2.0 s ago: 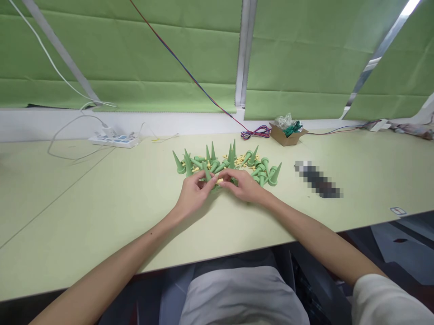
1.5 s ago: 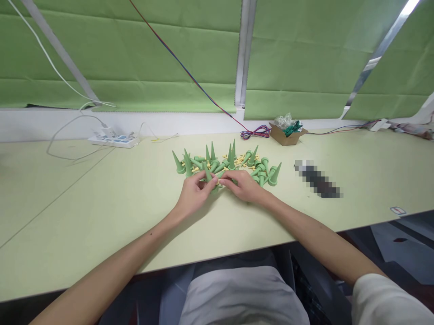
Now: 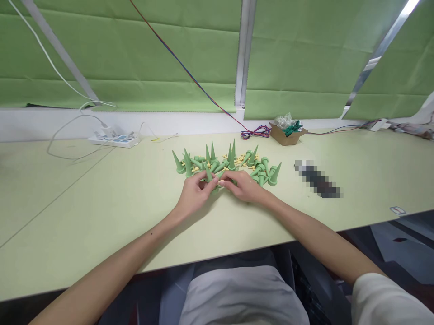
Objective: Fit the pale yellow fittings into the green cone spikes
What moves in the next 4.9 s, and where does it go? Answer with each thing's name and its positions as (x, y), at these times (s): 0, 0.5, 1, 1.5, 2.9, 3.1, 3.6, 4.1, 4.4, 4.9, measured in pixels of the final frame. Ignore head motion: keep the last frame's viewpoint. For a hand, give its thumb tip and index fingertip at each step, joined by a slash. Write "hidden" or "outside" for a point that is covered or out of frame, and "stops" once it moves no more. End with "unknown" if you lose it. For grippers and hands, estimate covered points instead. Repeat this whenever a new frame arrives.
left hand: (220, 178)/(217, 184) (219, 178)/(217, 183) (220, 179)/(217, 183) (219, 178)/(217, 183) (218, 176)/(207, 190) (218, 177)/(213, 189) (222, 183)/(219, 181) stops

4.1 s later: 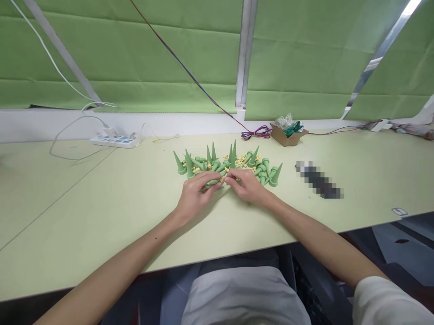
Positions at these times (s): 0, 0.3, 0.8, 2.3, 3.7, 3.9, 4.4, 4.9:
green cone spike: hidden hidden hidden hidden (229, 168) (224, 156) (221, 147) (220, 152)
left hand: (221, 183)/(224, 180) (221, 183)/(224, 181) (220, 184)/(224, 181) (223, 183)/(225, 180) (217, 182)/(219, 185) (218, 184)/(220, 187) (220, 188)/(220, 195) (221, 188)/(219, 196)
right hand: (225, 178)/(230, 186) (225, 179)/(230, 187) (224, 178)/(229, 187) (226, 176)/(232, 186) (234, 161)/(232, 165) (228, 147)/(225, 152) (223, 139)/(220, 143) (225, 146)/(219, 148)

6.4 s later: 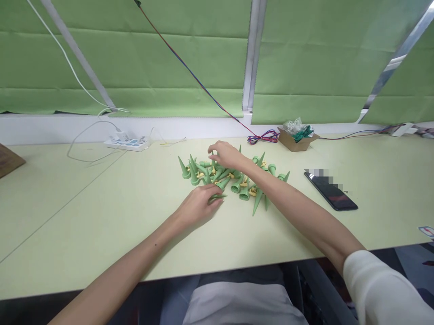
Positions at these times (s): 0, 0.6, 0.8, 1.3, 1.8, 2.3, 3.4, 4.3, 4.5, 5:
green cone spike: (217, 197) (217, 197) (217, 197) (219, 198) (219, 196) (221, 197) (227, 202) stops
left hand: (223, 198)/(223, 199) (224, 198)/(223, 201) (223, 198)/(223, 201) (220, 199)/(223, 202) (222, 195)/(226, 197) (222, 190)/(218, 194) (231, 210)/(224, 212) stops
right hand: (212, 156)/(209, 155) (211, 153)/(206, 158) (210, 154)/(205, 158) (216, 156)/(209, 154) (230, 179)/(227, 183) (235, 175)/(231, 178) (248, 175)/(244, 178) (254, 178)/(245, 179) (255, 177)/(245, 174) (254, 181)/(244, 178)

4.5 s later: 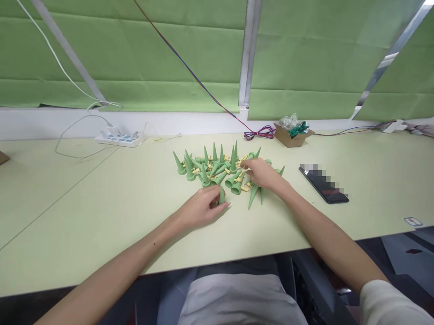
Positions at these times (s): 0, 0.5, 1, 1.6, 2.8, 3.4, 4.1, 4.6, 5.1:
green cone spike: (222, 196) (222, 195) (222, 196) (222, 195) (222, 195) (215, 189) (215, 184) stops
pale yellow fitting: hidden hidden hidden hidden hidden (228, 166) (227, 184) stops
left hand: (227, 203)/(220, 205) (227, 203)/(220, 205) (227, 203)/(221, 205) (227, 202)/(220, 205) (227, 202)/(220, 204) (222, 196)/(218, 199) (223, 184)/(218, 195) (221, 180)/(211, 196) (218, 176)/(209, 195)
right hand: (250, 172)/(241, 169) (249, 176)/(239, 173) (248, 172)/(240, 174) (248, 172)/(241, 171) (248, 172)/(244, 175) (235, 170)/(226, 169) (227, 184)/(232, 184) (228, 184)/(229, 186) (229, 183)/(230, 187)

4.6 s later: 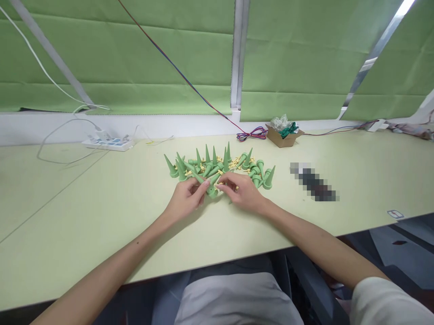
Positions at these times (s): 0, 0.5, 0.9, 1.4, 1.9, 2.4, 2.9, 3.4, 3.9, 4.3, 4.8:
left hand: (212, 182)/(202, 199) (209, 178)/(199, 197) (211, 181)/(200, 198) (212, 181)/(200, 198) (210, 181)/(201, 199) (212, 188)/(205, 200) (213, 186)/(208, 196) (212, 187)/(209, 192) (213, 188)/(213, 179) (211, 178)/(212, 197) (216, 189)/(205, 195)
right hand: (219, 186)/(220, 188) (220, 185)/(220, 189) (218, 187)/(219, 190) (218, 186)/(222, 191) (218, 188)/(222, 192) (218, 187)/(224, 191) (217, 184)/(221, 186) (218, 187)/(222, 193) (221, 180)/(228, 190) (220, 182)/(224, 190) (220, 184)/(230, 194)

